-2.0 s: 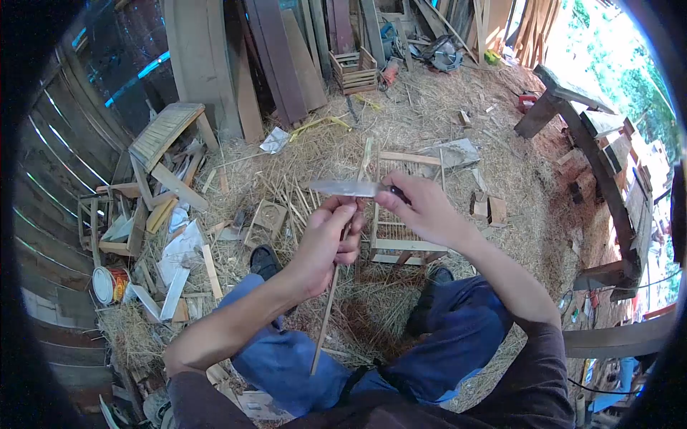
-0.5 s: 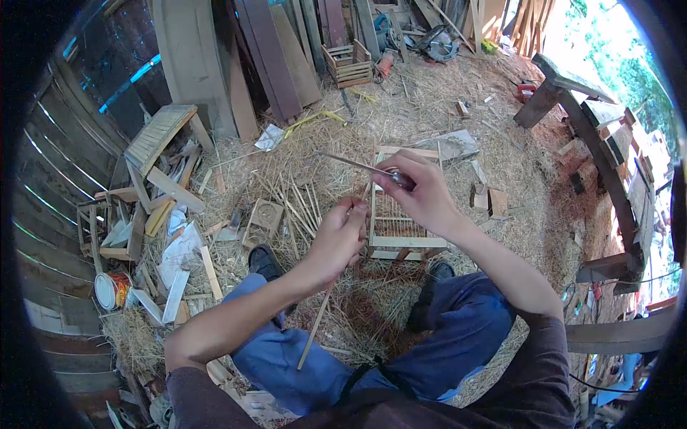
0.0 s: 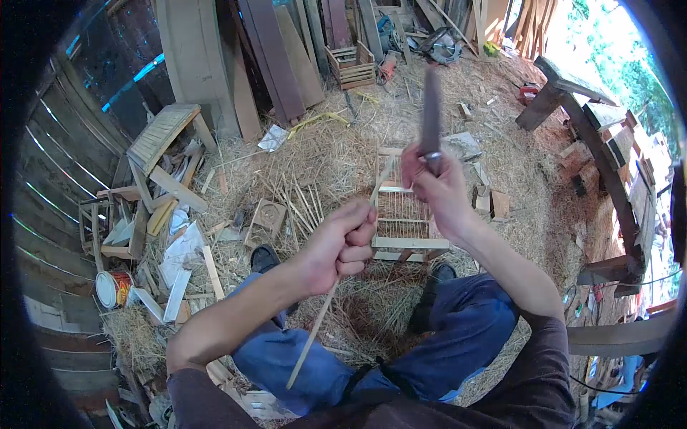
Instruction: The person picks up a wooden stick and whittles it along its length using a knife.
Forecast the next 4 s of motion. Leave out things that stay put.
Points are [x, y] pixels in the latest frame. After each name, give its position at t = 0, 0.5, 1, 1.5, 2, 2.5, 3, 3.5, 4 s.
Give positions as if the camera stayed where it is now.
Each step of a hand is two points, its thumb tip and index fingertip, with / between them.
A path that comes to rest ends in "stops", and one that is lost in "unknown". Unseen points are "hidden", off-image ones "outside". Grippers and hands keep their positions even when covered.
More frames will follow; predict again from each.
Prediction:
thin wooden stick: [339, 272] [323, 259] [333, 260] [339, 257] [318, 278] [308, 302] [321, 306] [324, 313] [316, 300]
knife with dark handle: [430, 145] [383, 178] [360, 195] [368, 181] [370, 184] [344, 248] [343, 251] [352, 229] [352, 247]
left hand: [366, 205]/[369, 220] [337, 196]/[340, 211] [350, 202]/[355, 216] [344, 193]/[351, 211] [331, 203]/[334, 233] [327, 250]/[338, 265] [335, 267]/[336, 278] [331, 258]/[336, 280] [336, 260]/[338, 257]
right hand: [405, 158]/[404, 160] [386, 194]/[395, 185] [372, 206]/[379, 192] [380, 191]/[394, 174] [386, 173]/[391, 216] [351, 263]/[365, 253] [353, 253]/[372, 241] [364, 231]/[367, 261] [357, 257]/[377, 249]

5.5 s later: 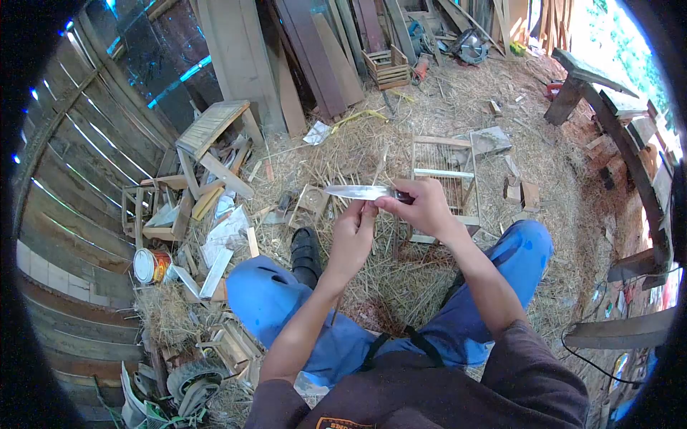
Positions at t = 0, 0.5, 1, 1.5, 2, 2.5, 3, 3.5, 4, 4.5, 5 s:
thin wooden stick: [356, 241] [364, 235] [362, 251] [363, 240] [362, 256] [363, 249] [367, 260] [365, 243] [370, 260] [368, 260] [373, 252]
knife with dark handle: [379, 193] [387, 192] [401, 184] [386, 199] [398, 185] [383, 202] [394, 192] [384, 199] [387, 208] [400, 193] [385, 203]
left hand: [372, 204]/[377, 204] [377, 205]/[381, 203] [374, 207]/[380, 222] [381, 205]/[389, 208] [374, 209]/[382, 221] [378, 209]/[385, 205] [383, 214]/[393, 218] [377, 209]/[384, 203] [384, 215]/[385, 224] [380, 217]/[388, 223] [386, 213]/[392, 216]
right hand: [379, 204]/[395, 199] [383, 204]/[402, 195] [397, 196]/[417, 185] [382, 209]/[396, 205] [393, 195]/[416, 185] [378, 211]/[398, 209] [390, 202]/[408, 193] [383, 207]/[400, 206] [384, 219]/[398, 206] [394, 204]/[416, 198] [383, 211]/[400, 209]

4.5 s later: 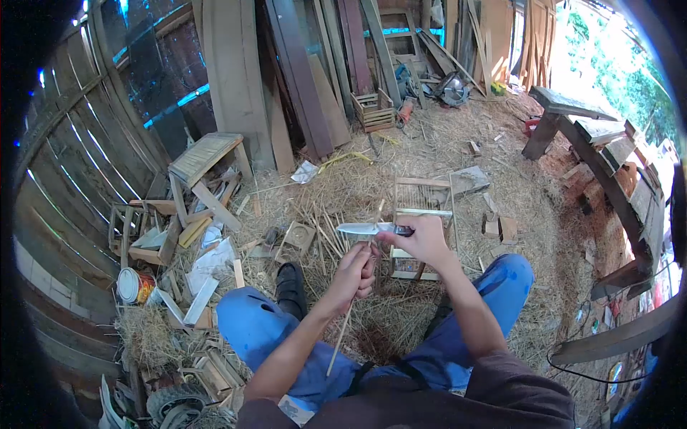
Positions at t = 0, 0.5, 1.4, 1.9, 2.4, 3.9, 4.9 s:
thin wooden stick: [355, 287] [360, 281] [360, 281] [363, 280] [364, 281] [375, 269] [370, 283]
knife with dark handle: [384, 228] [370, 237] [378, 229] [369, 238] [376, 244] [386, 235] [385, 240]
left hand: [367, 249]/[373, 255] [371, 247]/[377, 249] [375, 245]/[380, 244] [367, 246]/[372, 230] [370, 251]/[372, 232] [380, 239]/[381, 242] [380, 247]/[385, 251]
right hand: [379, 238]/[398, 233] [369, 244]/[384, 243] [375, 237]/[393, 231] [369, 248]/[381, 243] [374, 251]/[386, 246] [382, 243]/[401, 240] [381, 249]/[401, 242]

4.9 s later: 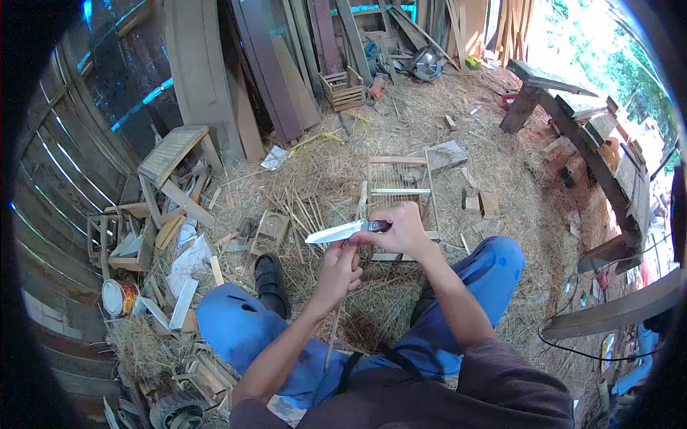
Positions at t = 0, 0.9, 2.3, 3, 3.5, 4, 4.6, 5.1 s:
thin wooden stick: [346, 276] [341, 272] [339, 276] [337, 278] [335, 271] [335, 274] [333, 269] [334, 278]
left hand: [353, 237]/[360, 240] [349, 236]/[354, 241] [351, 242]/[358, 244] [351, 244]/[354, 249] [346, 239]/[352, 253] [348, 244]/[352, 242] [340, 234]/[351, 245] [348, 243]/[351, 238]
right hand: [355, 239]/[376, 229] [355, 233]/[372, 225] [368, 225]/[376, 219] [359, 240]/[367, 233] [364, 223]/[370, 235] [356, 236]/[368, 238] [357, 221]/[369, 239] [354, 240]/[373, 237]

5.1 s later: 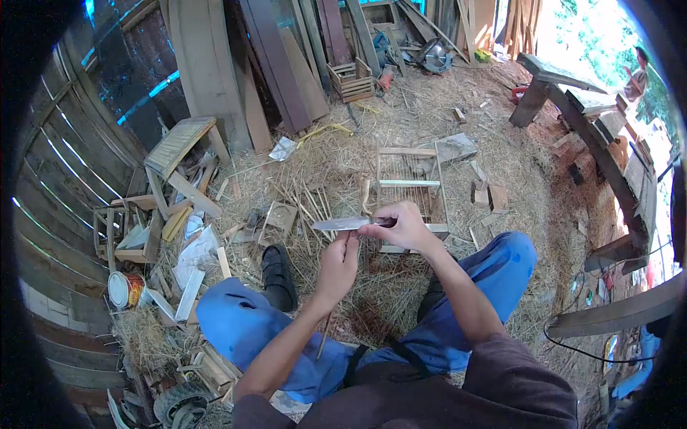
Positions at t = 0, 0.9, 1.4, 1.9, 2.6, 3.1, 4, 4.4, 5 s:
knife with dark handle: [364, 223] [358, 217] [371, 219] [365, 225] [365, 214] [351, 220] [355, 220] [347, 222] [370, 212]
left hand: [357, 234]/[360, 229] [350, 230]/[356, 241] [347, 237]/[352, 257] [351, 230]/[353, 242] [341, 232]/[349, 253] [339, 225]/[348, 227] [344, 227]/[350, 229] [339, 228]/[344, 234] [360, 228]/[365, 237]
right hand: [363, 231]/[383, 228] [357, 226]/[374, 229] [370, 229]/[387, 225] [358, 223]/[369, 237] [360, 224]/[379, 219] [352, 229]/[369, 230] [357, 229]/[370, 231] [349, 232]/[364, 225] [372, 222]/[391, 222]

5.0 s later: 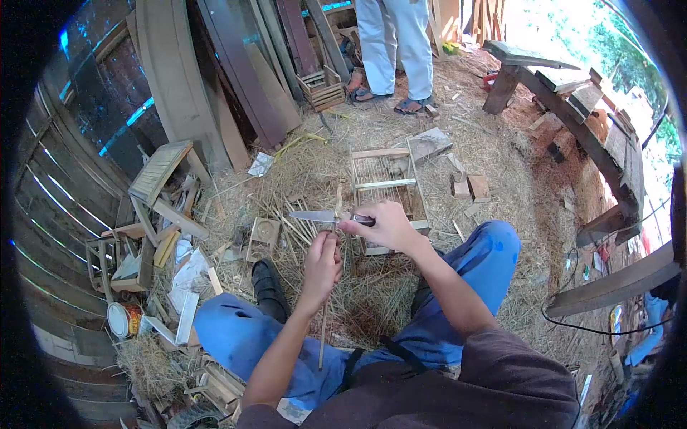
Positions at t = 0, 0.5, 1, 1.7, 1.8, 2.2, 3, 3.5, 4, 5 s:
thin wooden stick: [328, 276] [327, 276] [328, 275] [321, 283] [319, 286] [312, 288] [312, 289] [308, 287] [312, 285] [310, 277]
knife with dark handle: [341, 218] [339, 216] [338, 227] [329, 235] [329, 235] [330, 228] [328, 227] [313, 238] [319, 233] [318, 231]
left hand: [333, 235]/[340, 243] [329, 232]/[338, 237] [328, 232]/[336, 237] [325, 243]/[332, 248] [322, 243]/[328, 251] [315, 245]/[321, 254] [312, 244]/[320, 256] [304, 240]/[312, 252] [308, 236]/[315, 250] [312, 237]/[322, 247]
right hand: [344, 228]/[364, 226] [340, 226]/[361, 225] [339, 234]/[356, 232] [332, 243]/[345, 237] [332, 244]/[342, 235] [331, 237]/[350, 238] [330, 236]/[350, 231] [313, 244]/[327, 242] [319, 241]/[332, 231] [319, 238]/[334, 241]

